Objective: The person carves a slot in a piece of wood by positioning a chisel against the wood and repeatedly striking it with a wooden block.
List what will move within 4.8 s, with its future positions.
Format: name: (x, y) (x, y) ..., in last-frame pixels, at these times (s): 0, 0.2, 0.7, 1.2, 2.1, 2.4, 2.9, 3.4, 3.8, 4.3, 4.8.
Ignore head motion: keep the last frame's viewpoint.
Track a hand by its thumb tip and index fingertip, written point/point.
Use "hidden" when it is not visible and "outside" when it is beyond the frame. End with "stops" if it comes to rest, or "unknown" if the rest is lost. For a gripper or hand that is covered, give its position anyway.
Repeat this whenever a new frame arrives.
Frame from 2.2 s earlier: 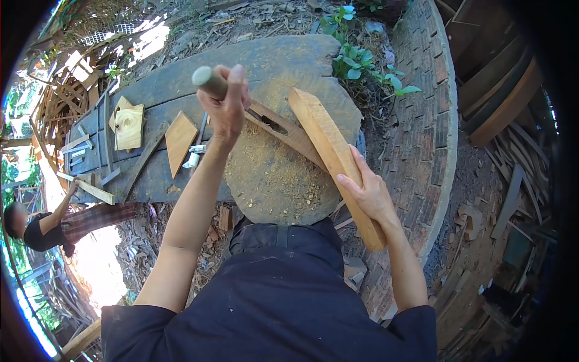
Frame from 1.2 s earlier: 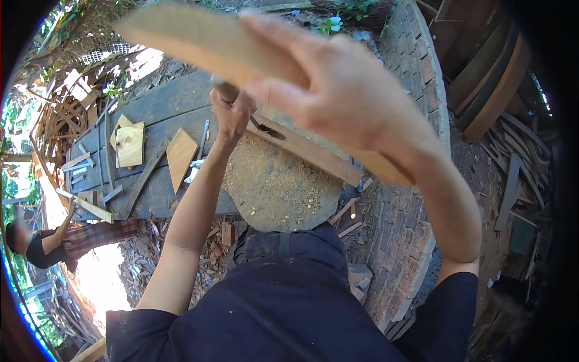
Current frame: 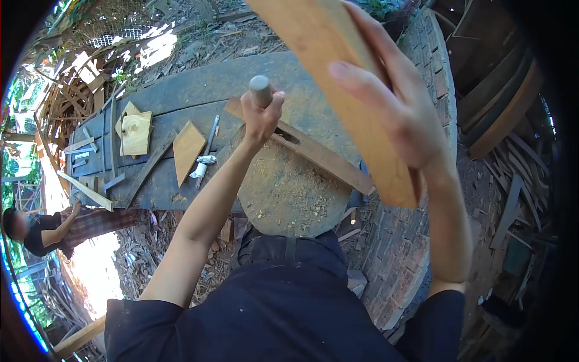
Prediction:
wooden-handled chisel: (262, 98) (262, 115) (231, 91) (236, 90) (252, 90) (257, 93) (269, 102) (252, 114) (237, 73) (246, 75) (246, 75)
long light wooden striking block: (348, 81) (329, 123) (335, 156) (335, 156) (375, 99) (310, 68) (343, 142) (348, 161) stops
brown wooden bar with a slot: (300, 145) (299, 132) stops
left hand: (281, 94)/(279, 99) (269, 93)/(267, 103) (247, 73)/(240, 84) (251, 72)/(245, 83) (273, 80)/(270, 88) (272, 88)/(274, 88) (287, 100)/(283, 107) (266, 117)/(262, 108) (244, 47)/(240, 64) (259, 55)/(253, 70) (257, 53)/(253, 67)
right hand: (335, 75)/(335, 9) (335, 145)/(352, 101) (336, 168)/(352, 137) (336, 168)/(352, 137) (356, 64)/outside (306, 81)/(298, 27) (342, 151)/(354, 120) (349, 166)/(362, 139) (345, 170)/(360, 143) stops

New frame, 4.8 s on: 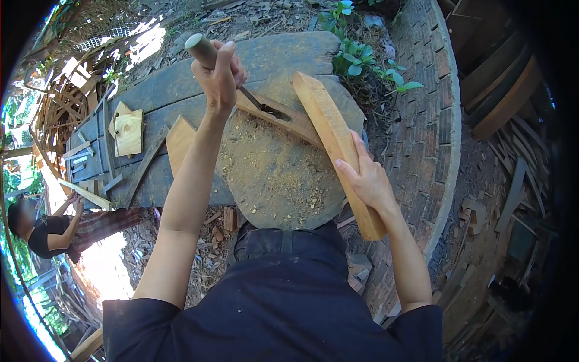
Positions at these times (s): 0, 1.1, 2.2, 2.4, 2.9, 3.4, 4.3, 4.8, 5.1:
wooden-handled chisel: (221, 68) (238, 67) (296, 133) (216, 68) (247, 126) (278, 120) (249, 134) (232, 77) (239, 74)
long light wooden striking block: (340, 152) (285, 54) (334, 152) (334, 152) (346, 157) (354, 169) (350, 171) (327, 139) (325, 137)
brown wooden bar with a slot: (288, 120) (288, 120) (288, 120) (288, 120) (282, 138) (288, 137) (260, 145) stops
left hand: (231, 43)/(228, 58) (256, 58)/(253, 58) (318, 134)/(317, 129) (242, 60)/(244, 60) (258, 138)/(274, 118) (299, 124)/(253, 95) (268, 149)/(262, 126) (239, 37)/(237, 59) (249, 35)/(245, 58)
right hand: (340, 162)/(356, 130) (253, 54)/outside (332, 163)/(349, 130) (332, 163)/(349, 130) (346, 167)/(359, 138) (357, 176)/(367, 154) (351, 185)/(366, 158) (326, 147)/(343, 117) (325, 148)/(343, 117)

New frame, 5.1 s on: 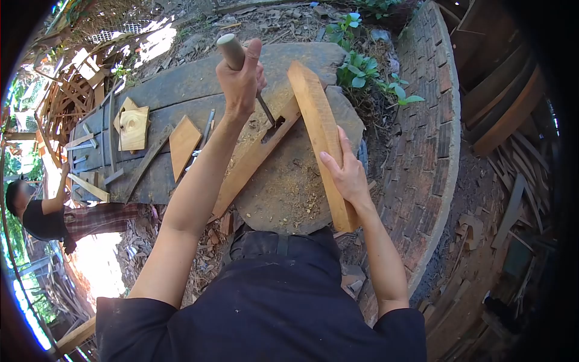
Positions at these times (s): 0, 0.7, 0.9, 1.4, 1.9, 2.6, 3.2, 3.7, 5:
wooden-handled chisel: (246, 77) (252, 83) (252, 84) (249, 87) (227, 94) (241, 92) (204, 106) (224, 101) (215, 105)
long light wooden striking block: (325, 143) (306, 90) (322, 91) (340, 83) (327, 132) (286, 83) (326, 129) (320, 133) (321, 120)
left hand: (259, 41)/(253, 62) (270, 62)/(266, 69) (268, 64)/(266, 77) (267, 69)/(262, 82) (245, 73)/(237, 88) (257, 68)/(256, 74) (210, 78)/(205, 96) (236, 76)/(230, 91) (228, 83)/(222, 98)
right hand: (324, 154)/(342, 125) (315, 117)/(325, 50) (328, 112)/(347, 36) (331, 91)/(343, 22) (327, 140)/(344, 108) (307, 123)/(307, 32) (326, 139)/(343, 104) (321, 147)/(338, 111) (322, 144)/(341, 97)

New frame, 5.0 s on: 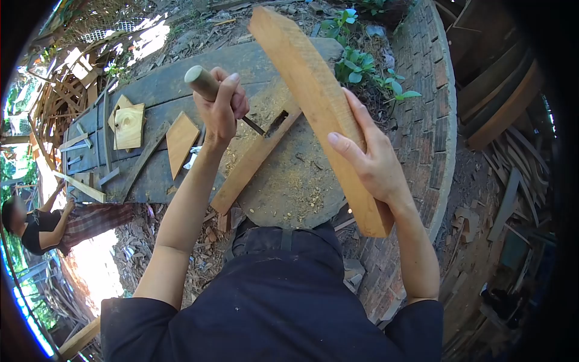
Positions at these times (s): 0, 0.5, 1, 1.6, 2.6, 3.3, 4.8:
wooden-handled chisel: (222, 98) (235, 93) (247, 105) (223, 103) (241, 101) (200, 109) (221, 111)
long light wooden striking block: (331, 113) (320, 109) (297, 99) (313, 107) (286, 80) (315, 115) (322, 94)
left hand: (235, 75)/(229, 90) (254, 71)/(248, 86) (268, 87)/(269, 88) (242, 83)/(232, 95) (261, 87)/(260, 83) (192, 82)/(192, 97) (221, 81)/(221, 98)
right hand: (335, 136)/(349, 90) (324, 137)/(339, 88) (315, 129)/(309, 51) (320, 139)/(337, 82) (298, 130)/(297, 16) (316, 141)/(331, 90) (327, 116)/(340, 61)

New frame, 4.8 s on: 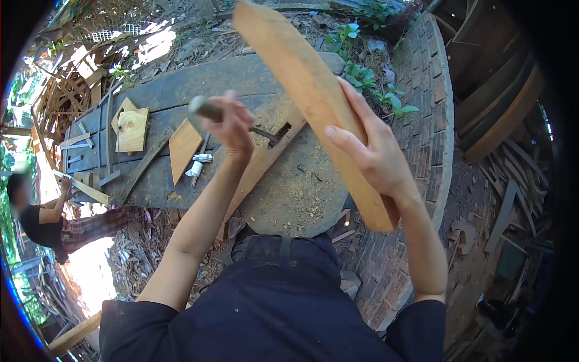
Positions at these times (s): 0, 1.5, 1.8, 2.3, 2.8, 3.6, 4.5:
wooden-handled chisel: (230, 120) (234, 115) (238, 122) (238, 112) (253, 118) (249, 187) (271, 113)
long light wooden striking block: (327, 109) (331, 102) (301, 112) (339, 134) (342, 142) (362, 143) (373, 153)
brown wooden bar with a slot: (269, 151) (269, 151) (269, 151) (269, 151) (269, 151) (256, 145) (291, 152)
left hand: (230, 91)/(230, 107) (248, 93)/(247, 106) (253, 104)/(249, 114) (251, 90)/(248, 103) (278, 127)/(268, 117) (245, 129)/(274, 141) (283, 127)/(298, 128)
right hand: (332, 129)/(345, 78) (342, 152)/(356, 65) (323, 157)/(319, 92) (344, 153)/(357, 117) (343, 157)/(356, 126) (365, 164)/(378, 132) (377, 174)/(390, 145)

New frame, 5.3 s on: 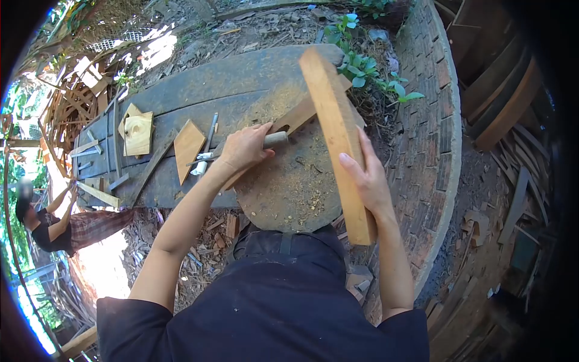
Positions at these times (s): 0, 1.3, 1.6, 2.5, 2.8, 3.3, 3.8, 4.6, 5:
wooden-handled chisel: (255, 144) (239, 88) (238, 90) (234, 96) (236, 98) (232, 105) (212, 103) (231, 101) (237, 99)
long light wooden striking block: (344, 145) (325, 140) (325, 140) (324, 140) (324, 140) (291, 77) (325, 114) (325, 136) (325, 137)
left hand: (272, 153)/(268, 126) (249, 59)/(248, 81) (249, 61)/(247, 82) (245, 67)/(243, 86) (249, 68)/(246, 87) (248, 78)/(246, 91) (222, 80)/(224, 98) (237, 61)/(237, 80) (256, 74)/(249, 91)
right hand: (345, 155)/(360, 127) (326, 151)/(341, 122) (327, 150)/(341, 123) (326, 151)/(341, 122) (325, 151)/(341, 122) (293, 120)/(316, 21) (326, 130)/(341, 91) (325, 143)/(341, 115) (325, 143)/(341, 115)

